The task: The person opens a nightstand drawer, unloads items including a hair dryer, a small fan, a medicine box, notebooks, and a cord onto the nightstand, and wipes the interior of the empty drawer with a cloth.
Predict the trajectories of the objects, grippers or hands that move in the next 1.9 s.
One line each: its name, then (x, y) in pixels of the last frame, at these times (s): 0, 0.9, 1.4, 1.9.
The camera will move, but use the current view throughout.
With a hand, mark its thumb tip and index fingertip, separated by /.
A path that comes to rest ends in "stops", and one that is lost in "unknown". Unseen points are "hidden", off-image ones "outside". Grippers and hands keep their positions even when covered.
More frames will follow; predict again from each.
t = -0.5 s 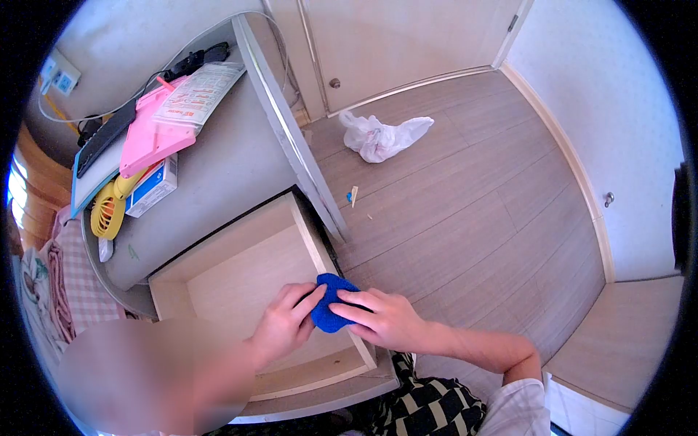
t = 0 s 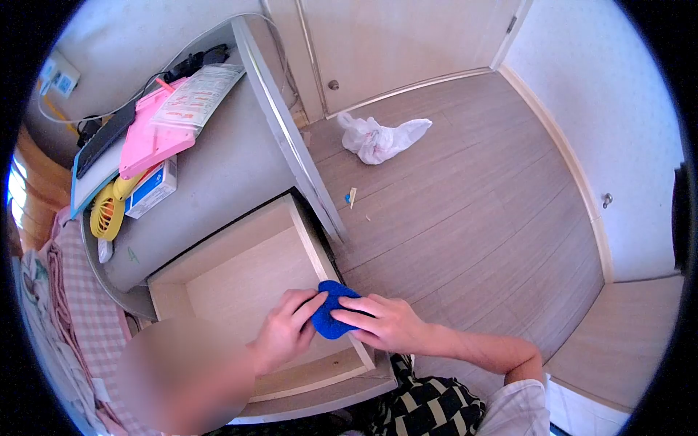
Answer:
blue cleaning cloth: (334, 308) (299, 255) (321, 313) (305, 341)
left hand: (314, 319)/(326, 295) (279, 267)/(293, 239) (302, 320)/(312, 303) (283, 346)/(293, 326)
right hand: (353, 334)/(335, 313) (319, 280)/(301, 264) (347, 338)/(328, 324) (327, 357)/(313, 345)

